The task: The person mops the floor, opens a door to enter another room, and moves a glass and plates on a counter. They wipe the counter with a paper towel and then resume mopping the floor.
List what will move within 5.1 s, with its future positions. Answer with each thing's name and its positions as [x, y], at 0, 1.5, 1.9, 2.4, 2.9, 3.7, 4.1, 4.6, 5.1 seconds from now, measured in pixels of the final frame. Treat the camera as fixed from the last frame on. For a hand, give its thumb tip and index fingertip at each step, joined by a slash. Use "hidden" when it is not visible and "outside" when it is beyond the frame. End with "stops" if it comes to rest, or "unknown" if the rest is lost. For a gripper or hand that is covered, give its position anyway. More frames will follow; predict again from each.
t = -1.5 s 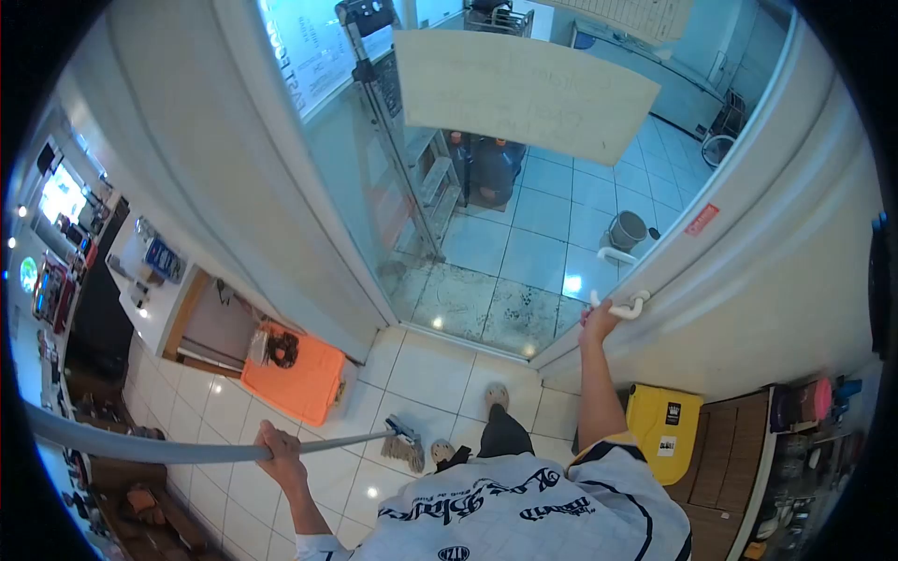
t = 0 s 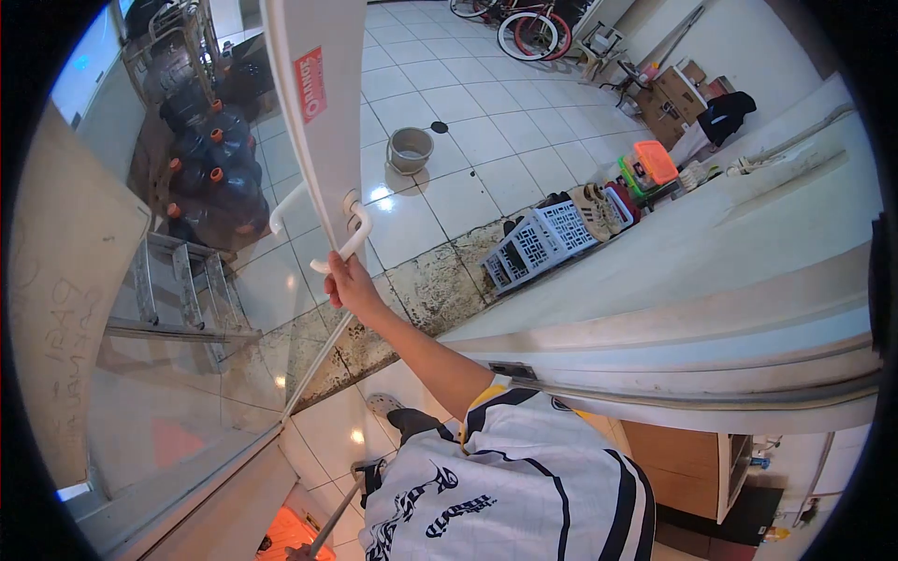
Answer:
string mop with silver pole and blue grip: [328, 527] [340, 492] [342, 484] [335, 484] [281, 447] [298, 463] [300, 482] [302, 537] [301, 490]
white-framed glass door: [196, 288] [187, 291] [185, 289] [181, 284] [175, 255] stops
left hand: [289, 515]/[299, 516] [305, 479]/[312, 485] [304, 467]/[310, 473] [302, 465]/[308, 471] [327, 443]/[330, 457] [333, 486]/[329, 490] [330, 451]/[328, 455] [340, 491]/[340, 494] [326, 494]/[330, 502]
right hand: [331, 256]/[330, 268] [257, 307]/[258, 275] [300, 251]/[294, 224] [282, 254]/[278, 218] [118, 372]/[96, 328] [281, 136]/[284, 147] [192, 130]/[211, 147] unknown

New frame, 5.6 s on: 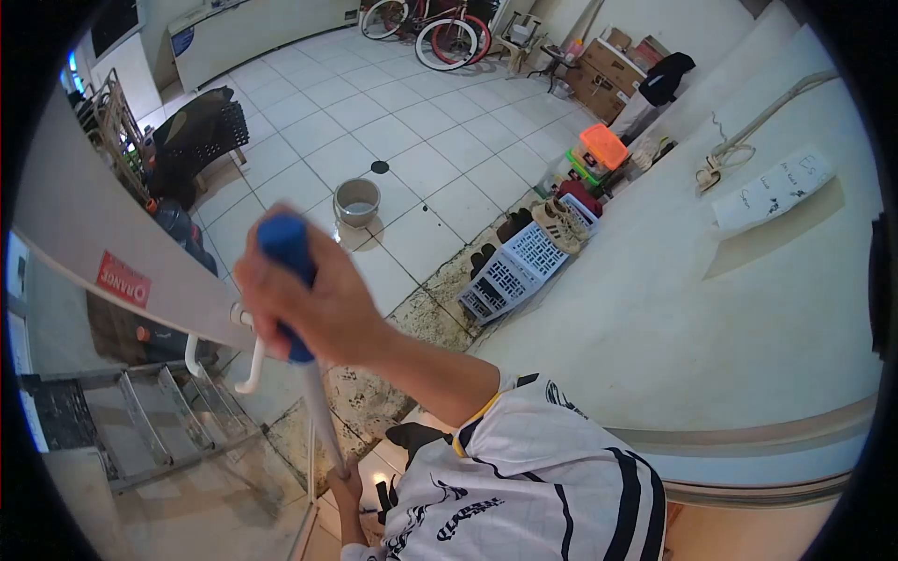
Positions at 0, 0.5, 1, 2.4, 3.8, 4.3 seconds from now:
string mop with silver pole and blue grip: [327, 435] [313, 445] [291, 468] outside outside outside
white-framed glass door: [154, 407] [151, 417] [172, 432] stops
left hand: [351, 458]/[352, 477] [342, 470]/[344, 484] [323, 469]/[331, 488] outside outside outside
right hand: [240, 267]/[259, 269] [241, 315]/[254, 322] [136, 325]/[140, 319] outside unknown

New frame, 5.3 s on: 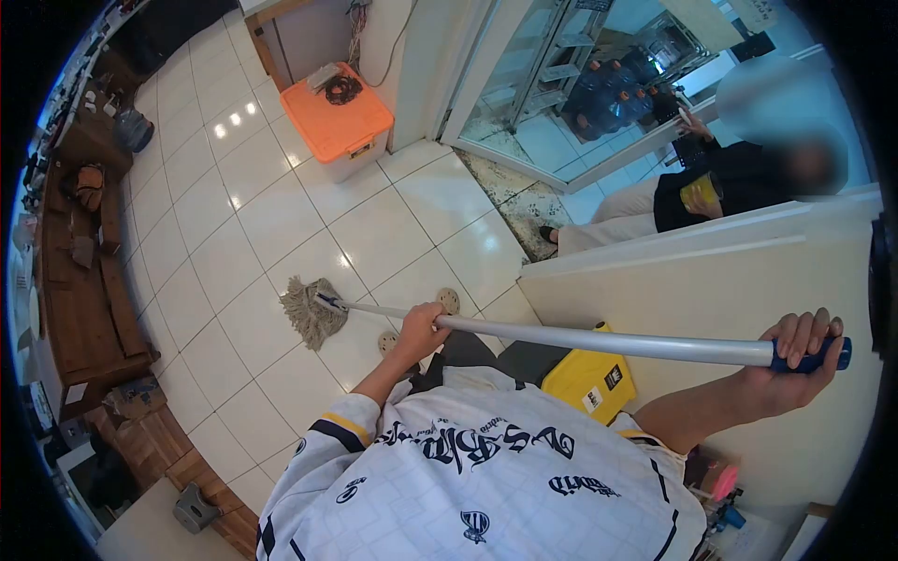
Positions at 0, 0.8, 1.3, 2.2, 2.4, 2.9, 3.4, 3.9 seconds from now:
string mop with silver pole and blue grip: [484, 327] [490, 357] [464, 368] [480, 376] [471, 381] [457, 401] [443, 389] [387, 393]
left hand: [449, 325]/[442, 322] [455, 331]/[441, 336] [449, 373]/[439, 368] [462, 366]/[455, 359] [448, 371]/[442, 356] [169, 278]/[186, 160] [451, 361]/[442, 351] [392, 377]/[381, 376]
right hand: [838, 346]/[831, 335] [827, 419]/[830, 378] [820, 307]/[815, 300] [835, 382]/[824, 383] [816, 386]/[815, 375] [817, 401]/[817, 385] [839, 426]/[823, 410] [807, 341]/[791, 326]

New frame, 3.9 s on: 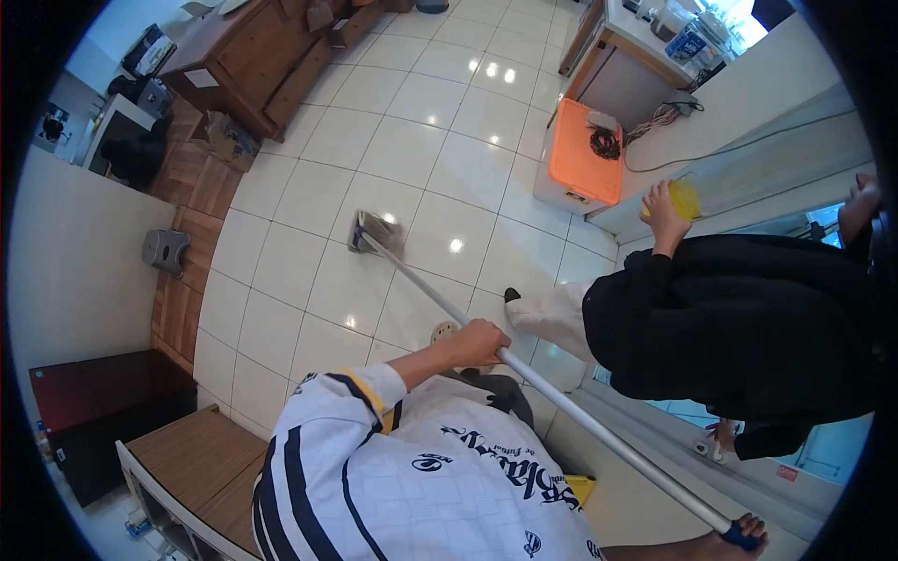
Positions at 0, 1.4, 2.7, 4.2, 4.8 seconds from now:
string mop with silver pole and blue grip: [519, 367] [479, 414] [436, 447] [432, 447] [411, 384]
left hand: [501, 361]/[494, 351] [498, 386]/[480, 386] [456, 411]/[447, 407] [458, 407]/[442, 402] [455, 455]/[452, 444]

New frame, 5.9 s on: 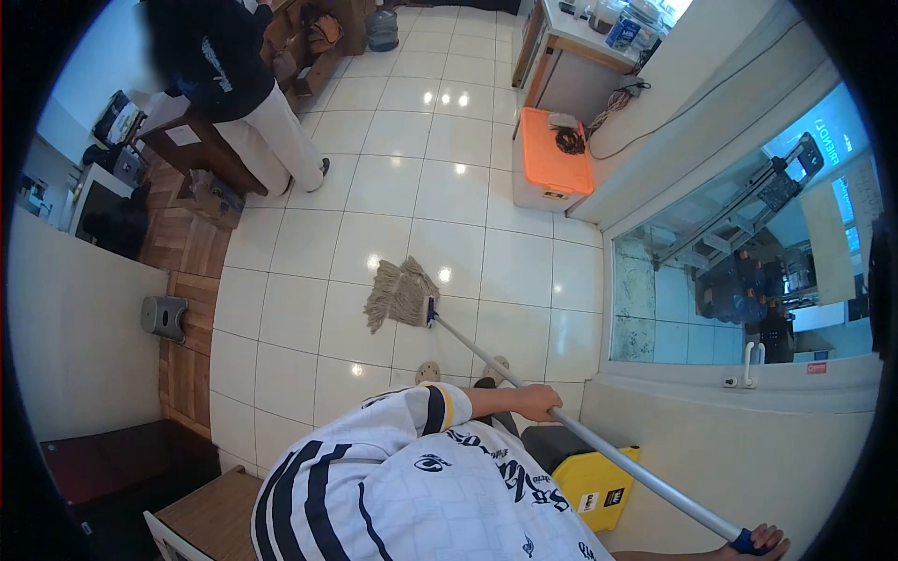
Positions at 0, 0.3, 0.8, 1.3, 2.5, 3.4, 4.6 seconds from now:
string mop with silver pole and blue grip: [570, 422] [566, 422] [566, 420] [567, 423] [550, 417] [566, 454] [461, 371]
left hand: [553, 422]/[549, 412] [552, 421]/[546, 412] [552, 417]/[546, 409] [552, 422]/[545, 414] [529, 408]/[525, 402] [549, 457]/[541, 447] [467, 362]/[459, 357]

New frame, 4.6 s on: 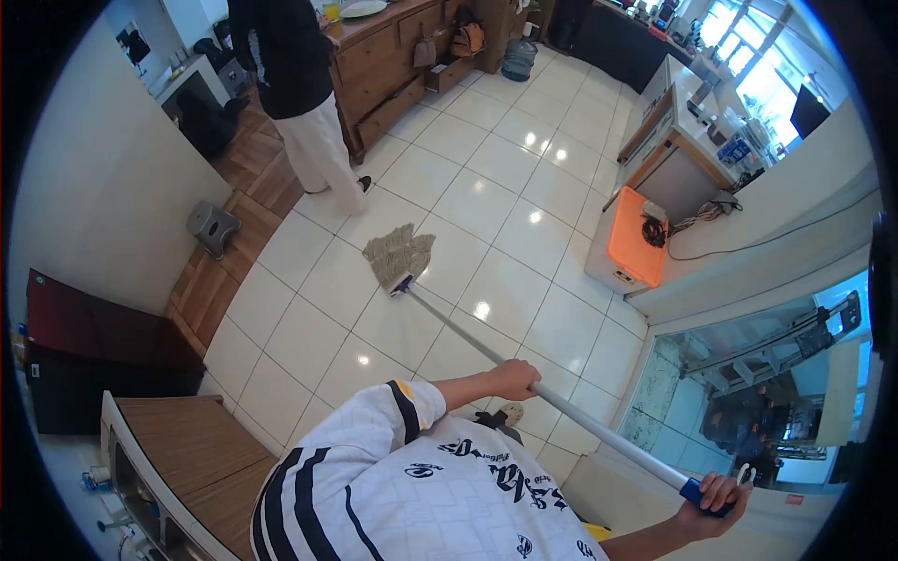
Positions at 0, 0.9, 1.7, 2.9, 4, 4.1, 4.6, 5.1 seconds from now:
string mop with silver pole and blue grip: [547, 396] [545, 408] stops
right hand: [749, 488]/[729, 502] [732, 511]/[714, 521] [727, 521]/[709, 527] [734, 511]/[714, 521] [736, 505]/[716, 516] [735, 505]/[716, 516] [732, 509]/[714, 519] [729, 520]/[714, 521]

